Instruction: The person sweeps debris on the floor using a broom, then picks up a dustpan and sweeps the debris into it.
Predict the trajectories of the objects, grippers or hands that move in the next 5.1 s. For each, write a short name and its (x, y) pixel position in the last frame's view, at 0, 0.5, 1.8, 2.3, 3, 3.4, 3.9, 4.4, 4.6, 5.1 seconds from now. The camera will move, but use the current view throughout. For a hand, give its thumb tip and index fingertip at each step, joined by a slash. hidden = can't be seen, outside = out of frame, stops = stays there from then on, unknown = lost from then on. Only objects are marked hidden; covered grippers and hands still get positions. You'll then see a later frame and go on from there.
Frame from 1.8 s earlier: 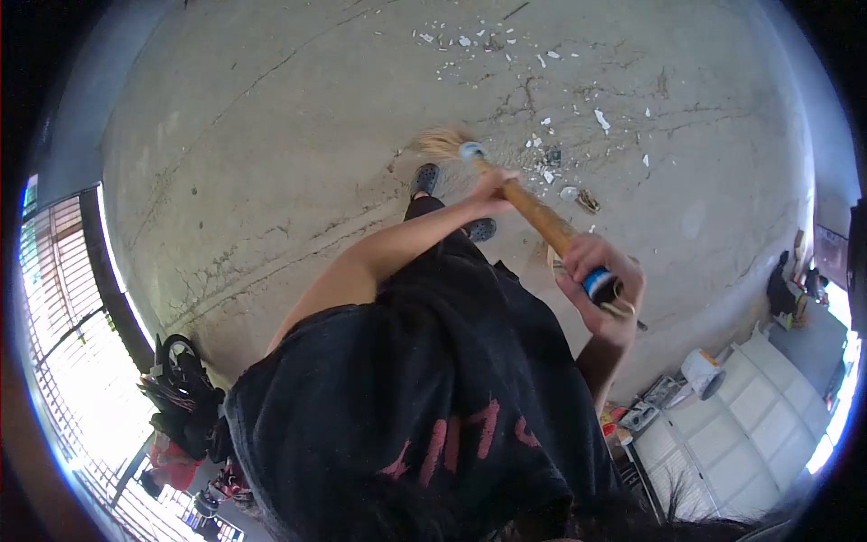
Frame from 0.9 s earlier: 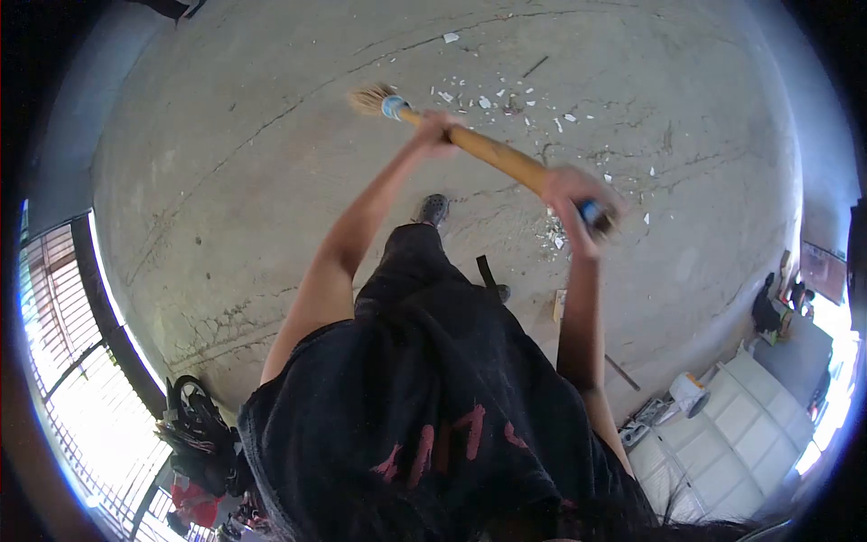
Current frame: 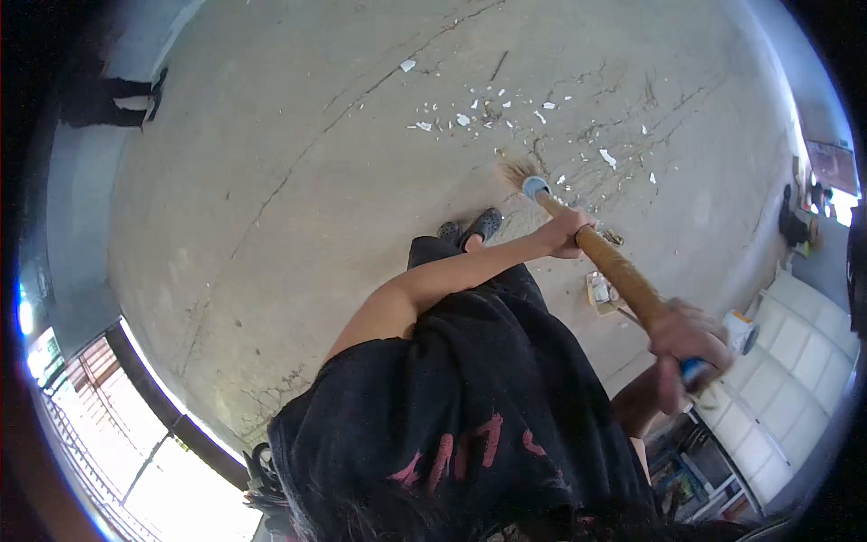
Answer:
straw broom with a tan handle and blue bands: (591, 243) (492, 164) (464, 198) (535, 286) (390, 307) (440, 346) (521, 375) (367, 217) (347, 160) (440, 166)
left hand: (583, 247)/(589, 235) (467, 156)/(465, 152) (458, 198)/(465, 191) (533, 280)/(543, 275) (380, 292)/(386, 282) (441, 333)/(449, 325) (530, 355)/(537, 346) (371, 207)/(373, 196) (352, 158)/(352, 149) (456, 200)/(465, 186)
right hand: (662, 351)/(673, 348) (555, 219)/(558, 214) (494, 289)/(495, 293) (490, 364)/(490, 373) (441, 398)/(449, 401) (452, 448)/(461, 443) (483, 484)/(497, 487) (420, 312)/(423, 316) (363, 210)/(364, 210) (391, 202)/(397, 211)

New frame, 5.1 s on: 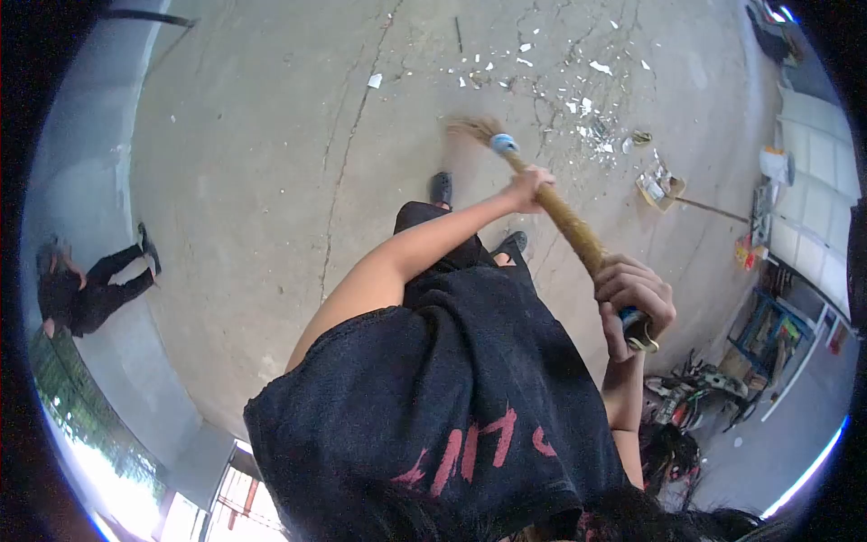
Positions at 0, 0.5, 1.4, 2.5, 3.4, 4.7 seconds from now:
straw broom with a tan handle and blue bands: (551, 202) (572, 186) (542, 160) (549, 163) (503, 146) (586, 205)
left hand: (545, 205)/(549, 190) (555, 194)/(562, 179) (534, 170)/(543, 156) (531, 167)/(539, 158) (474, 143)/(479, 134) (551, 212)/(552, 199)
right hand: (608, 303)/(616, 307) (679, 344)/(685, 333) (561, 236)/(566, 239) (577, 250)/(588, 250) (558, 214)/(564, 211) (660, 283)/(665, 284)

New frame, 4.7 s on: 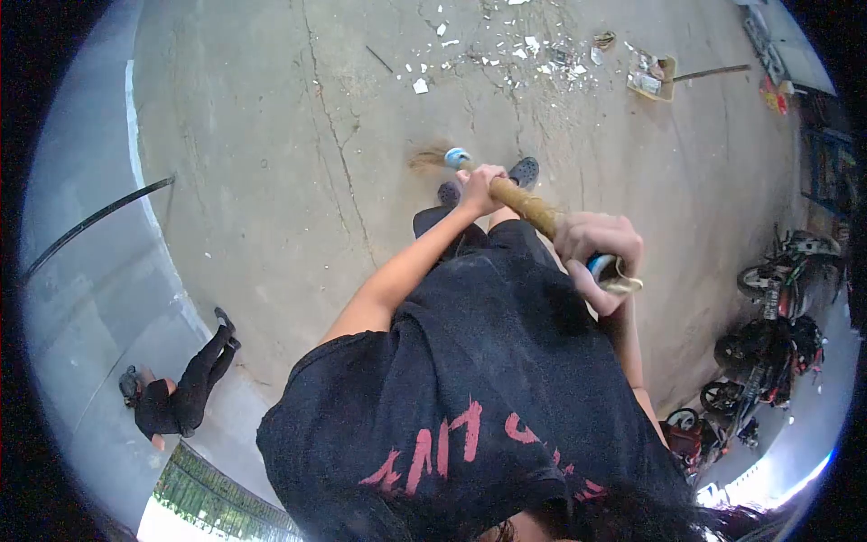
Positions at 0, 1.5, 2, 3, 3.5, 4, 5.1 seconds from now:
straw broom with a tan handle and blue bands: (505, 191) (646, 115) (480, 80) (457, 11) (463, 10) (469, 15) (462, 27)
left hand: (509, 196)/(502, 183) (620, 118)/(620, 109) (478, 104)/(474, 94) (490, 55)/(487, 44) (494, 58)/(490, 49) (495, 59)/(491, 49) (475, 63)/(478, 49)
right hand: (573, 268)/(586, 264) (713, 219)/(727, 220) (566, 117)/(577, 114) outside outside outside (514, 1)/(520, 10)

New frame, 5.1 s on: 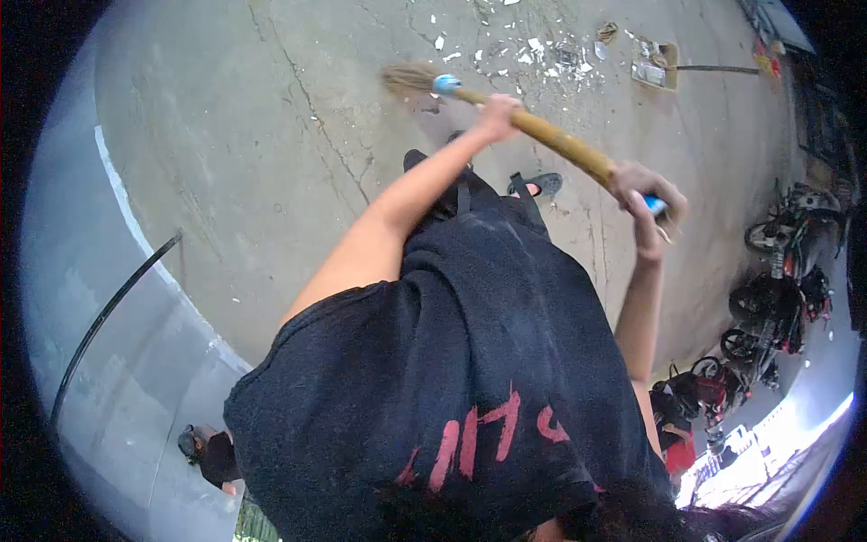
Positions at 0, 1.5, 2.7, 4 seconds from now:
straw broom with a tan handle and blue bands: (528, 125) (630, 177) (629, 174) (649, 144)
left hand: (521, 130)/(522, 114) (617, 178)/(617, 164) (615, 171)/(614, 158) (638, 148)/(640, 130)
right hand: (632, 194)/(632, 198) (703, 348)/(708, 342) (702, 355)/(709, 344) (728, 378)/(746, 358)

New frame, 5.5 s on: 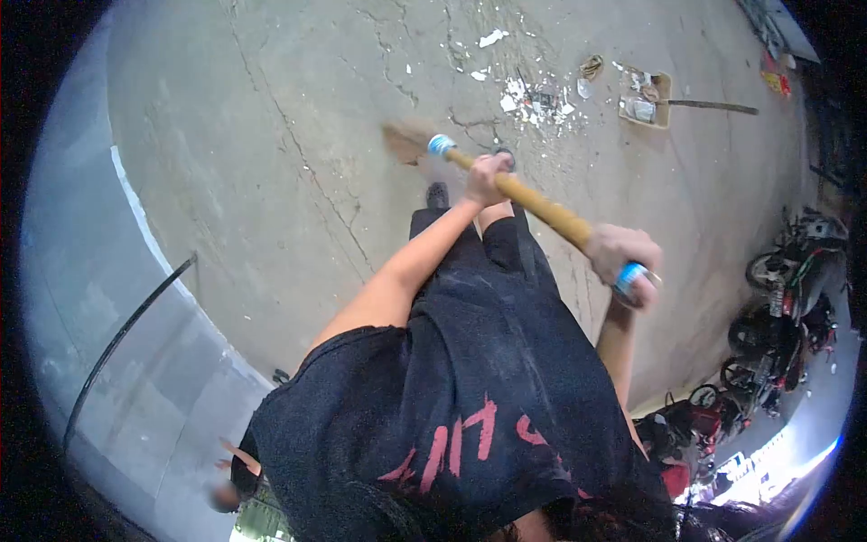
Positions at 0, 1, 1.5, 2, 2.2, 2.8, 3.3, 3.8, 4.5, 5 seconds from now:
straw broom with a tan handle and blue bands: (515, 190) (567, 145) (549, 86) (534, 48) (544, 42) (555, 50) (517, 24) (578, 26) (578, 79) (550, 22)
left hand: (514, 177)/(509, 167) (555, 143)/(553, 134) (544, 119)/(543, 104) (536, 102)/(543, 89) (542, 99)/(548, 81) (555, 105)/(561, 96) (520, 67)/(522, 55) (566, 74)/(578, 62) (557, 111)/(569, 98) (559, 44)/(561, 35)
right hand: (642, 285)/(617, 278) (663, 278)/(645, 270) (759, 317)/(712, 285) (642, 52)/(594, 72) (798, 304)/(696, 173) (745, 165)/(670, 132) (556, 26)/(541, 52) (747, 190)/(678, 156) (682, 120)/(641, 119) unknown

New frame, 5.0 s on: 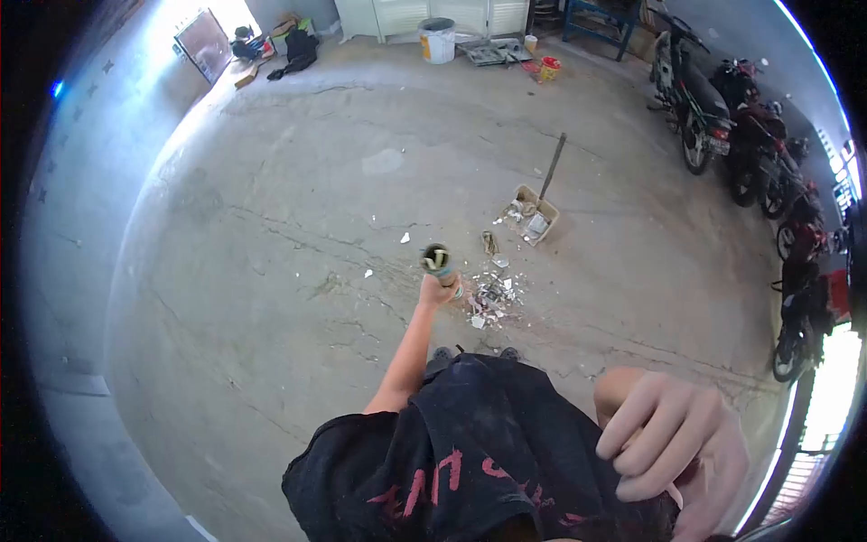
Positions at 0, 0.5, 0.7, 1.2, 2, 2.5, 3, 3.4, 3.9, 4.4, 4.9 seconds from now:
straw broom with a tan handle and blue bands: (444, 276) (412, 276) (411, 279) (469, 278) (367, 291) (449, 313) (428, 308) (486, 323) (472, 322) (522, 310) (389, 200)
left hand: (461, 283)/(455, 276) (435, 280)/(433, 277) (435, 282)/(432, 279) (476, 284)/(470, 276) (381, 289)/(374, 280) (471, 319)/(473, 299) (440, 313)/(438, 303) (497, 329)/(496, 321) (474, 333)/(478, 322) (522, 329)/(523, 318) (414, 226)/(414, 213)
right hand: (657, 535)/(660, 531) (713, 516)/(702, 535) (715, 511)/(695, 533) (459, 265)/(462, 209) (373, 277)/(380, 299) (461, 331)/(476, 342) (445, 330)/(448, 327) (512, 359)/(520, 353) (491, 348)/(493, 344) (547, 319)/(552, 319) (386, 181)/(394, 182)

